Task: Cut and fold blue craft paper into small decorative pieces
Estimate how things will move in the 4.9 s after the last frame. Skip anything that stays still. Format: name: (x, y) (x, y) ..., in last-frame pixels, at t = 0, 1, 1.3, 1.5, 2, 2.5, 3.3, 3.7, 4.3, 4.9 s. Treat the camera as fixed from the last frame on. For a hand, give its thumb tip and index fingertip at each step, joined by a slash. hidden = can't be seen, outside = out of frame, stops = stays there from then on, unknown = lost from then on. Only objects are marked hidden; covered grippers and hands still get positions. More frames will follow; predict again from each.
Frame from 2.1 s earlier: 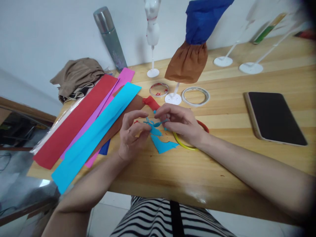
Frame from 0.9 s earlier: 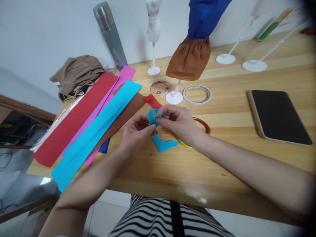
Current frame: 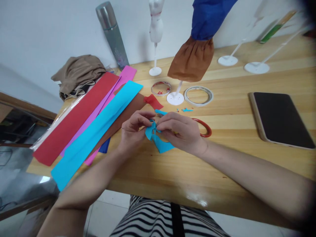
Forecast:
small light blue paper cutout: (151, 130) (155, 133) (153, 131) (154, 131) (152, 131) (151, 129) (151, 127) (152, 121) (153, 118) (154, 117)
left hand: (159, 129)/(150, 128) (160, 131)/(155, 132) (158, 129)/(152, 129) (158, 127)/(151, 129) (159, 130)/(152, 129) (157, 127)/(149, 127) (157, 127)/(147, 125) (157, 122)/(145, 124) (160, 125)/(153, 123) (159, 123)/(154, 124)
right hand: (155, 129)/(159, 137) (150, 124)/(156, 126) (155, 124)/(158, 122) (157, 123)/(159, 121) (158, 124)/(154, 129) (158, 132)/(159, 136) (161, 129)/(166, 133) (154, 130)/(157, 129) (151, 126)/(159, 125) (151, 124)/(162, 125)

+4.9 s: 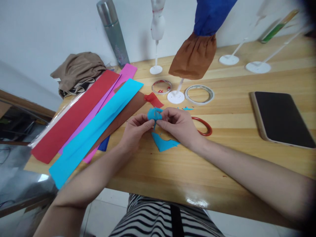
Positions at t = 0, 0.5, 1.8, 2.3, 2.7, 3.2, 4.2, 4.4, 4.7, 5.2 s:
left hand: (159, 121)/(154, 122) (161, 120)/(155, 123) (158, 118)/(153, 121) (155, 121)/(155, 117) (158, 119)/(154, 121) (160, 118)/(153, 123) (154, 114)/(150, 120) (152, 115)/(150, 120) (153, 115)/(150, 120) (152, 114)/(148, 118)
right hand: (151, 122)/(162, 123) (148, 123)/(160, 123) (152, 120)/(163, 124) (162, 120)/(158, 128) (154, 118)/(163, 122) (149, 123)/(163, 122) (151, 127)/(156, 121) (153, 126)/(156, 120) (154, 124)/(156, 121) (149, 129)/(157, 130)

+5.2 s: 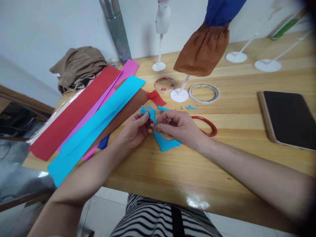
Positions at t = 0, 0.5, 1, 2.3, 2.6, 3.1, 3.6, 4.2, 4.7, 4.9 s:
small light blue paper cutout: (152, 115) (152, 114) (153, 114) (156, 115) stops
left hand: (155, 112)/(150, 116) (156, 112)/(151, 116) (155, 112)/(152, 116) (159, 113)/(153, 122) (168, 122)/(158, 121) (164, 119)/(157, 120) (165, 121)/(158, 120) (167, 121)/(157, 122) (162, 118)/(152, 122) (157, 117)/(153, 122)
right hand: (152, 128)/(160, 128) (152, 128)/(160, 130) (154, 125)/(161, 129) (152, 119)/(164, 122) (151, 119)/(164, 122) (152, 120)/(164, 123) (154, 117)/(166, 121) (155, 119)/(166, 123) (152, 119)/(164, 122) (159, 111)/(166, 114)

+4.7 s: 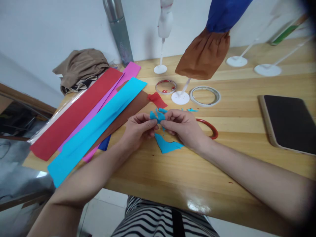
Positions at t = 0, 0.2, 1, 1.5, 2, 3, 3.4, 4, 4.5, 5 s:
small light blue paper cutout: (158, 117) (160, 116) (158, 119) (160, 119) (162, 116) (159, 115) (162, 119) (159, 116) (153, 113) (151, 111)
scissors with yellow and red handles: (203, 122) (203, 122) (203, 122) (203, 122) (203, 122) (203, 122) (203, 122) (182, 125) (184, 124) (194, 134)
left hand: (164, 120)/(154, 124) (159, 119)/(155, 124) (151, 125)/(156, 121) (156, 131)/(160, 127) (150, 115)/(151, 115) (159, 119)/(155, 122) (159, 122)/(159, 124) (155, 117)/(155, 120) (158, 113)/(150, 118) (153, 110)/(147, 116)
right hand: (154, 120)/(166, 124) (160, 114)/(168, 116) (158, 121)/(161, 131) (153, 123)/(165, 130) (153, 122)/(167, 128) (159, 122)/(165, 122) (162, 120)/(163, 117) (187, 126)/(179, 119) (192, 133)/(178, 117) (187, 147)/(179, 135)

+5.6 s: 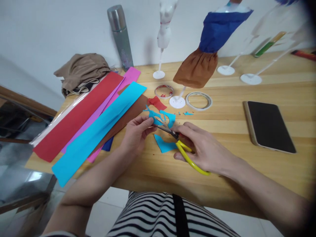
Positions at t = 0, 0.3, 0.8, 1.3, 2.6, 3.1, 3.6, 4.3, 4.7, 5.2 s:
left hand: (158, 117)/(153, 121) (159, 118)/(153, 122) (158, 118)/(153, 122) (159, 118)/(154, 121) (159, 118)/(153, 122) (158, 118)/(154, 122) (161, 119)/(155, 122) (161, 121)/(156, 122) stops
right hand: (168, 152)/(166, 134) (168, 152)/(162, 130) (165, 148)/(165, 137) (166, 147)/(166, 135) (168, 145)/(172, 144) (170, 145)/(169, 142) (172, 145)/(171, 142) (173, 146)/(169, 140) (172, 144)/(173, 143) (169, 146)/(177, 147)

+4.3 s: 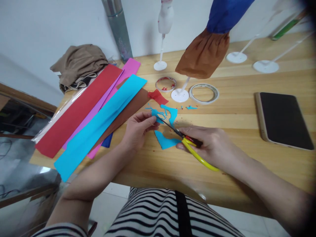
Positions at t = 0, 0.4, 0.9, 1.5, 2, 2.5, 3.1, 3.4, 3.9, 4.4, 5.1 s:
right hand: (173, 142)/(170, 136) (173, 140)/(174, 140) (169, 143)/(178, 143) (171, 142)/(177, 144) (171, 144)/(177, 145) (171, 142)/(178, 144) (172, 143)/(177, 145) (171, 144)/(180, 145) (168, 145)/(178, 144) (171, 141)/(172, 140) (173, 140)/(174, 141)

